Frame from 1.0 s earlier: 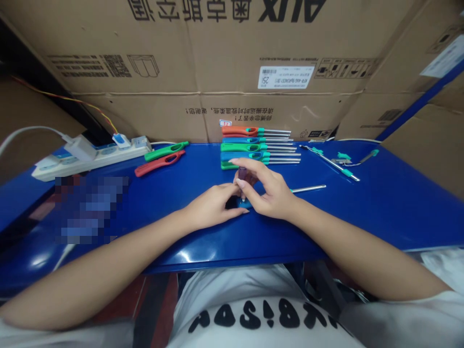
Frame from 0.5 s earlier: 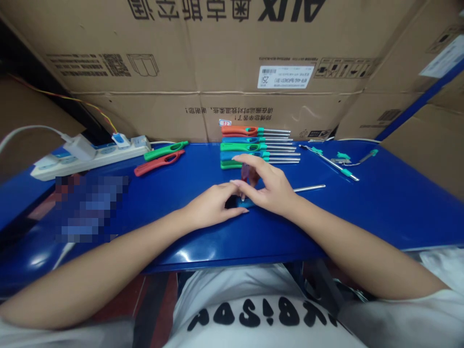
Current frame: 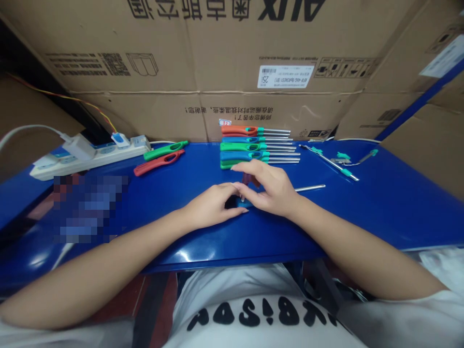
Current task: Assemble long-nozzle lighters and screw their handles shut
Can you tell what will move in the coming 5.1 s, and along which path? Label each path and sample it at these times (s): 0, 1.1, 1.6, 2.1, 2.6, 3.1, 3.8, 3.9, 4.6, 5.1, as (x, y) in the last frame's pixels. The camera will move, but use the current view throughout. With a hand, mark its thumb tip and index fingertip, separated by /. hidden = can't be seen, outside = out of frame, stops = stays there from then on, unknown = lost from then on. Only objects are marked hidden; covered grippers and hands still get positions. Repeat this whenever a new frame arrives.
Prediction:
right hand: (238, 184)/(229, 170) (243, 179)/(225, 167) (239, 178)/(230, 166) (237, 181)/(233, 170) (239, 179)/(231, 170) (243, 173)/(230, 164) (239, 182)/(229, 173) (238, 183)/(230, 174) (241, 176)/(226, 170) (241, 177)/(228, 178)

